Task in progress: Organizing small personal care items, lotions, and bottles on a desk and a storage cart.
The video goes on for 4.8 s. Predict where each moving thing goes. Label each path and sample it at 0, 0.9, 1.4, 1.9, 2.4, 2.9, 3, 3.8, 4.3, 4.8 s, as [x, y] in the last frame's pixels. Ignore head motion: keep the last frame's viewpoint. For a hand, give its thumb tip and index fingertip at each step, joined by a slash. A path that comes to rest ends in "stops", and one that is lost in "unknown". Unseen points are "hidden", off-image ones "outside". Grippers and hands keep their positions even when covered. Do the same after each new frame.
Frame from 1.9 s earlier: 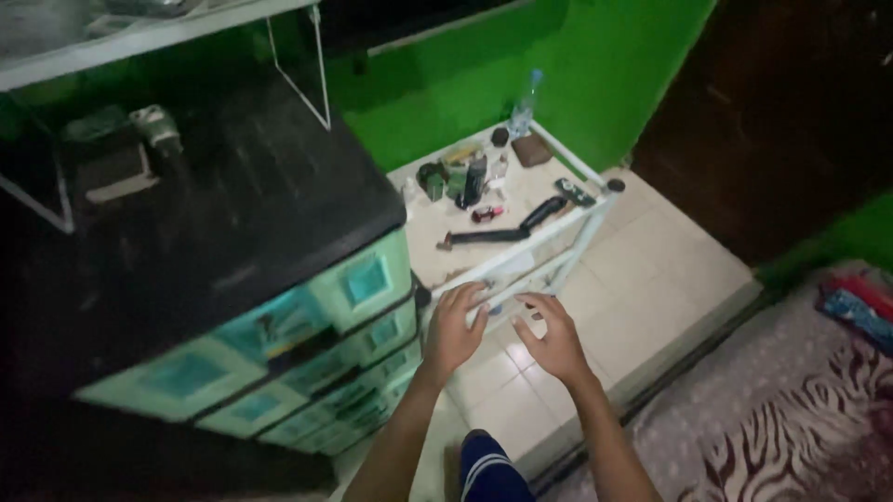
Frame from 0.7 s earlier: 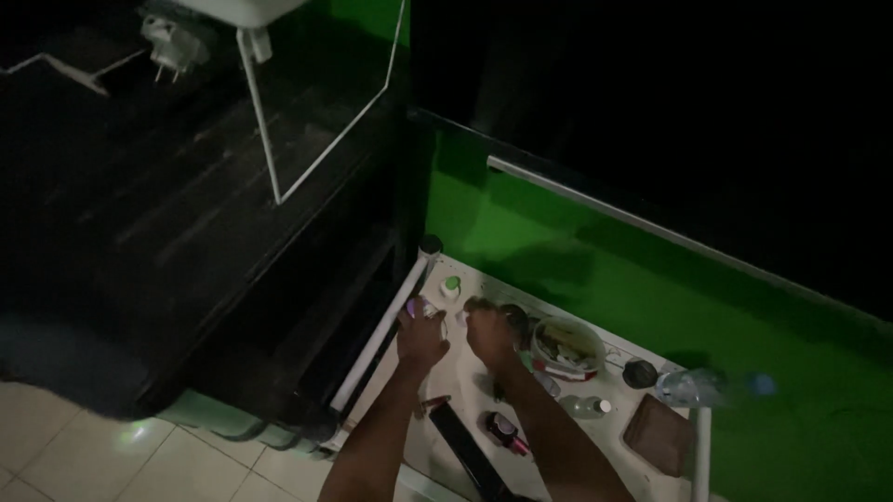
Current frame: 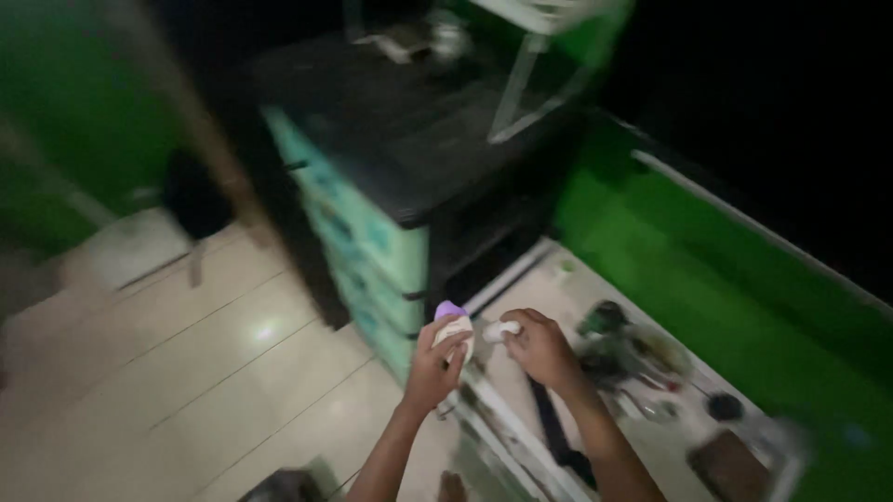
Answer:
white lotion bottle with purple cap: [452, 330] [7, 378] outside outside outside outside outside outside outside outside
small white bottle: [500, 332] [57, 329] outside outside outside outside outside outside hidden hidden
left hand: [463, 345]/[468, 332] [51, 372]/outside outside outside outside outside outside outside outside outside
right hand: [504, 332]/[503, 320] [63, 327]/[42, 321] outside outside outside outside outside unknown

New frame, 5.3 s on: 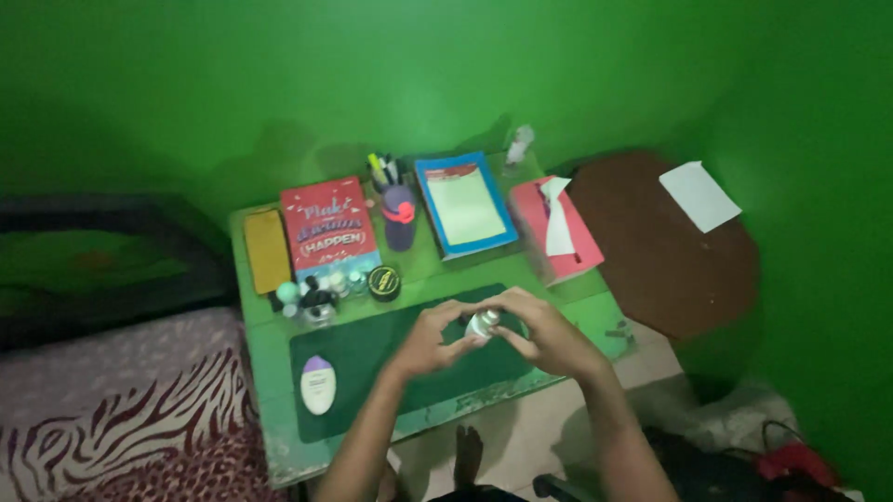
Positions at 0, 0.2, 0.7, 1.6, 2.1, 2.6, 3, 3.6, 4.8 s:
small white bottle: [480, 326] [483, 305] [459, 298] [481, 277] [468, 294] [462, 291] [457, 288] [450, 285] [436, 280]
white tissue: [557, 218] [557, 218] [554, 197] [500, 306] [475, 333] [483, 324] [472, 298] [444, 292] [422, 307]
left hand: [482, 344]/[482, 311] [484, 323]/[480, 290] [464, 313]/[449, 285] [487, 300]/[478, 263] [477, 314]/[464, 288] [465, 332]/[477, 316] [442, 316]/[460, 290] [440, 313]/[434, 279] [415, 311]/[411, 277]
right hand: [496, 334]/[480, 309] [530, 261]/[525, 242] [549, 223]/[553, 219] [511, 310]/[493, 304] [479, 331]/[477, 289] [496, 318]/[506, 273] [480, 314]/[491, 271] [458, 301]/[452, 280] [431, 292]/[439, 269]

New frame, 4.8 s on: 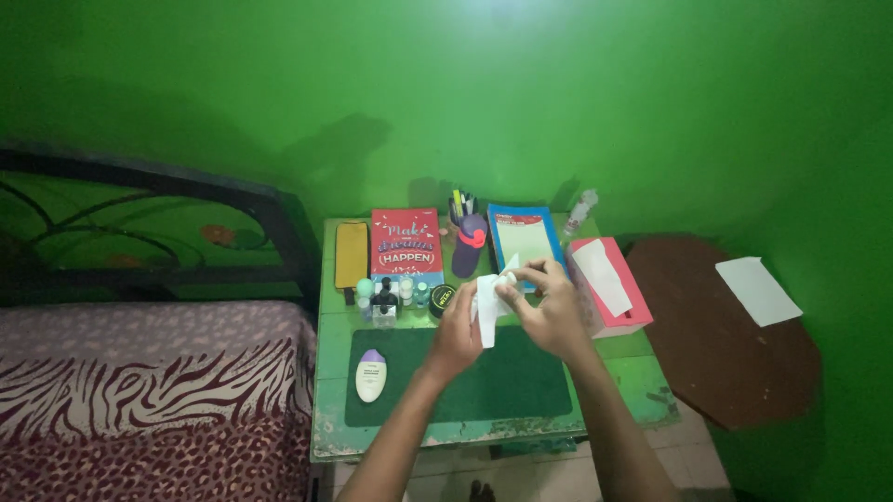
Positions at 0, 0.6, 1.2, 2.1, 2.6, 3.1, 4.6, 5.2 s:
small white bottle: [505, 283] [504, 284] [503, 283] [502, 274] [519, 273] [514, 269] [505, 263] [512, 268]
white tissue: [490, 303] [486, 306] [495, 311] [485, 284] [493, 293] [511, 296] [487, 275] [502, 299]
left hand: [482, 308]/[483, 278] [491, 312]/[500, 287] [493, 316]/[498, 280] [488, 303]/[476, 267] [481, 299]/[492, 282] [499, 302]/[500, 273] [499, 293]/[489, 263] [505, 300]/[502, 269]
right hand: [501, 289]/[510, 274] [505, 294]/[503, 275] [506, 286]/[507, 271] [501, 275]/[510, 261] [521, 276]/[523, 264] [511, 274]/[517, 262] [497, 261]/[508, 259] [502, 268]/[506, 264]

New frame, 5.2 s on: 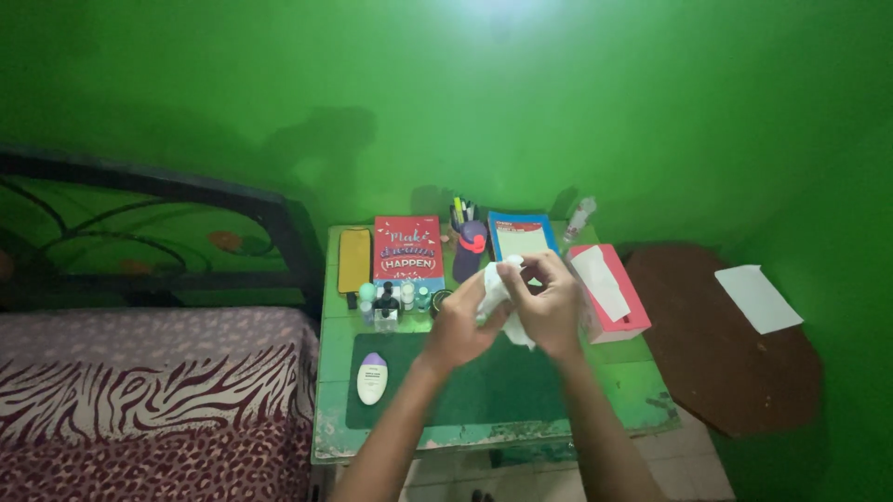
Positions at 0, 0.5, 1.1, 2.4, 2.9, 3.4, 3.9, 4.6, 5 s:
white tissue: [501, 298] [497, 314] [493, 282] [503, 305] [506, 303] [505, 308] stops
left hand: [504, 299]/[501, 269] [495, 312]/[498, 291] [504, 298]/[492, 264] [508, 307]/[507, 274] [510, 303]/[507, 273] [507, 306]/[506, 287] [506, 309]/[504, 282] [507, 314]/[513, 297] [510, 307]/[510, 277]
right hand: [501, 268]/[505, 265] [514, 287]/[508, 273] [494, 274]/[501, 266] [507, 274]/[510, 269] [504, 279]/[509, 271] [507, 287]/[499, 271] [510, 277]/[504, 262] [516, 283]/[502, 274] [506, 281]/[510, 279]

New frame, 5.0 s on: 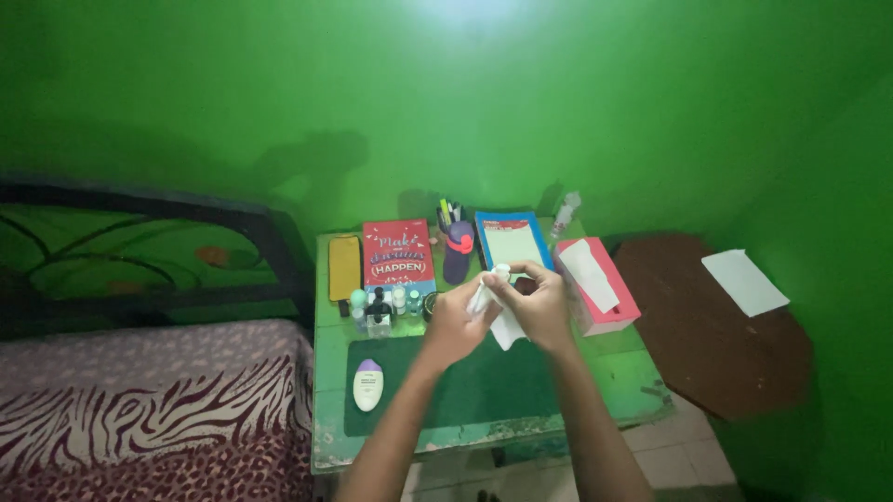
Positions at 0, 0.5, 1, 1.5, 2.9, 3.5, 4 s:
white tissue: [498, 308] [489, 302] [491, 303] [490, 297] [471, 309] [475, 307] [477, 304]
left hand: [499, 304]/[497, 274] [497, 301]/[492, 269] [498, 302]/[493, 272] [486, 293]/[491, 277] [472, 303]/[482, 295] [469, 302]/[481, 295] [475, 303]/[484, 278]
right hand: [494, 278]/[499, 276] [487, 279]/[491, 272] [489, 276]/[489, 274] [498, 283]/[500, 263] [481, 297]/[487, 273] [497, 296]/[493, 267] [490, 299]/[483, 271]

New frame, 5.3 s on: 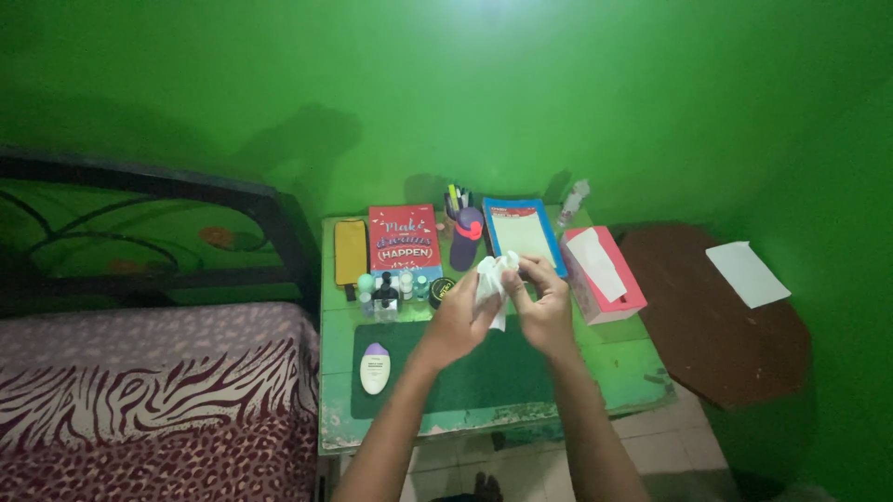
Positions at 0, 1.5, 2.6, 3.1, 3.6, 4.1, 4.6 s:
small white bottle: [507, 266] [505, 269] [424, 312] [402, 333] [432, 306] [414, 302] [409, 295]
white tissue: [490, 286] [487, 303] [407, 339] [389, 365] [370, 398] [356, 413] [360, 409]
left hand: [498, 298]/[495, 270] [488, 299]/[491, 281] [402, 340]/[410, 336] [381, 366]/[385, 355] [365, 389]/[365, 387] [351, 407]/[353, 406] [354, 404]/[357, 402]
right hand: [505, 274]/[504, 260] [504, 274]/[501, 267] [426, 314]/[423, 297] [406, 333]/[401, 322] [438, 308]/[433, 290] [418, 303]/[412, 291] [408, 300]/[408, 288]

